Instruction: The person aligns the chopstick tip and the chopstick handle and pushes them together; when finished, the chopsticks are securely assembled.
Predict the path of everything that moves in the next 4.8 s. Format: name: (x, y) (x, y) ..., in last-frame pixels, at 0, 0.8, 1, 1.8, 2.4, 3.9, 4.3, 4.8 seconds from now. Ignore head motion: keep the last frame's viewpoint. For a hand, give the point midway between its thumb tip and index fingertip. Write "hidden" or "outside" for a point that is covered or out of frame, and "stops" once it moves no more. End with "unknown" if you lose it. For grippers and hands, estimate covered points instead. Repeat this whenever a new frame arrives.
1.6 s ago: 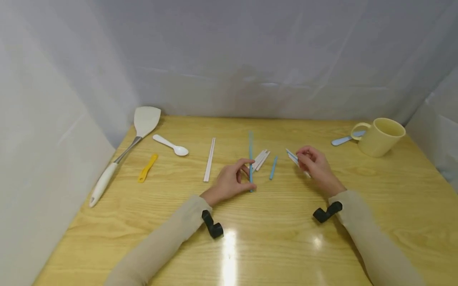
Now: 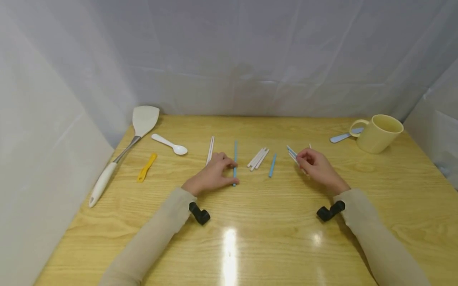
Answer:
long blue chopstick: (235, 163) (226, 160) stops
blue chopstick handle: (273, 165) (273, 165) (273, 165) (273, 165) (273, 165) (278, 167) (283, 162) (286, 166)
blue chopstick tip: (293, 153) (297, 156) (298, 157) (299, 160) (299, 157) (299, 159) (303, 149) (320, 146)
left hand: (233, 173) (222, 170) (221, 170) (224, 164) (264, 170) (263, 174) (265, 172) (266, 178)
right hand: (288, 159) (295, 161) (296, 161) (294, 161) (294, 162) (296, 163) (296, 157) (296, 154)

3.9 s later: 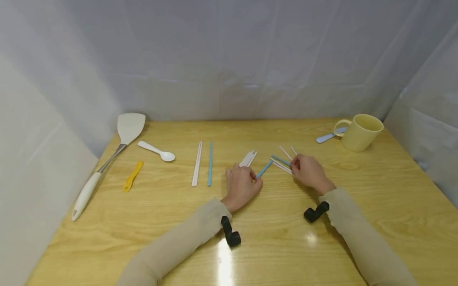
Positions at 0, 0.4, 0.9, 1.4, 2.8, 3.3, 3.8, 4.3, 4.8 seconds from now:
blue chopstick handle: (264, 169) (268, 164) (270, 169) (272, 171) (273, 173) (272, 183) (267, 193) (242, 181) (222, 174)
blue chopstick tip: (282, 161) (285, 151) (298, 148) (299, 149) (294, 150) (279, 152) (268, 158) (241, 150) (220, 147)
left hand: (251, 177) (253, 175) (254, 180) (255, 181) (256, 183) (266, 185) (264, 185) (240, 175) (220, 169)
right hand: (284, 164) (283, 158) (282, 155) (284, 152) (279, 156) (269, 164) (261, 167) (282, 154) (284, 155)

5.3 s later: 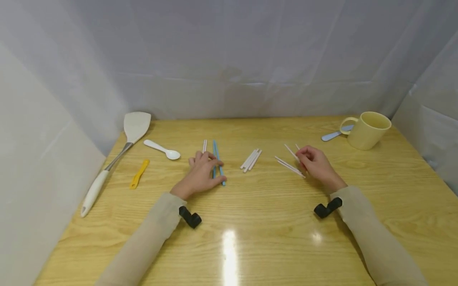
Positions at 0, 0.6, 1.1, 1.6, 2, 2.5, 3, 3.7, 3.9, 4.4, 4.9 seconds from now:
pale pink chopstick handle: (248, 159) (248, 159) (248, 159) (248, 159) (248, 159) (248, 159) (250, 158) (246, 158) (247, 158) (247, 150) (258, 153)
pale pink chopstick tip: (288, 165) (288, 165) (288, 165) (288, 165) (287, 163) (287, 163) (287, 164) (286, 163) (286, 162) (285, 155) (287, 140)
left hand: (220, 170) (217, 169) (214, 170) (215, 165) (225, 167) (235, 166) (236, 164) (237, 166) (237, 167) (234, 159) (242, 163)
right hand: (289, 154) (286, 156) (284, 158) (284, 161) (286, 167) (287, 169) (287, 169) (286, 167) (286, 166) (285, 161) (281, 150)

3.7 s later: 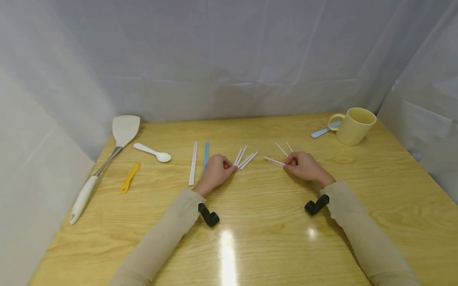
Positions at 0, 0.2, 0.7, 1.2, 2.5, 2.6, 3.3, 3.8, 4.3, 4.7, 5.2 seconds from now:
pale pink chopstick handle: (238, 157) (238, 157) (238, 149) (249, 152) (254, 160) (254, 161) (255, 163) (256, 165) (257, 166) (262, 175) (260, 186)
pale pink chopstick tip: (276, 161) (276, 160) (276, 154) (276, 138) (279, 140) (279, 140) (278, 140) (276, 142) (276, 141) (265, 143) (260, 152)
left hand: (229, 166) (229, 166) (226, 159) (233, 163) (239, 169) (239, 169) (240, 171) (242, 174) (245, 176) (255, 179) (257, 182)
right hand: (277, 165) (277, 164) (276, 159) (271, 149) (264, 145) (264, 146) (264, 148) (260, 151) (261, 151) (257, 158) (253, 165)

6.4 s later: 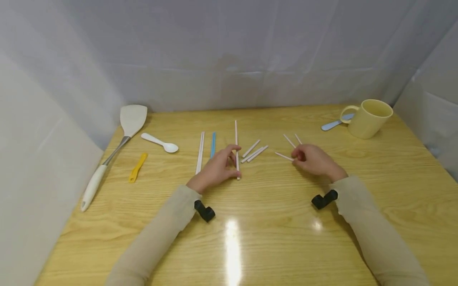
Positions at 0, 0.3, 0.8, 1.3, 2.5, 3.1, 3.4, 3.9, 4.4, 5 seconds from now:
pale pink chopstick tip: (236, 134) (234, 137) (230, 142) (230, 143) (232, 139) stops
pale pink chopstick handle: (251, 149) (251, 149) (251, 149) (251, 149) (254, 147) (257, 147) (259, 145) (272, 159) (270, 161) (275, 163)
pale pink chopstick tip: (286, 156) (285, 158) (286, 150) (285, 149) (289, 150) (289, 149) (290, 149) (286, 146) (291, 141) (295, 140)
left hand: (236, 160) (233, 161) (230, 163) (229, 165) (241, 153) (243, 153) (245, 153) (255, 164) (259, 168) (261, 173)
right hand: (285, 159) (285, 159) (282, 154) (281, 153) (282, 153) (282, 153) (282, 152) (280, 152) (282, 148) (282, 145)

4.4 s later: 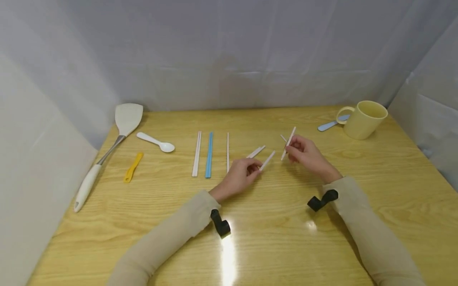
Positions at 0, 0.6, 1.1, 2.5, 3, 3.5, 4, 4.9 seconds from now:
pale pink chopstick handle: (267, 161) (271, 163) (271, 164) (271, 171) (267, 179) (248, 171) (238, 166) (235, 167)
pale pink chopstick tip: (288, 143) (292, 141) (291, 142) (278, 143) (271, 145) (248, 140) (237, 137) (231, 143)
left hand: (256, 168) (257, 173) (258, 173) (263, 174) (264, 174) (246, 168) (236, 162) (232, 163)
right hand: (278, 148) (279, 145) (278, 147) (269, 152) (266, 154) (282, 148) (284, 150) (288, 152)

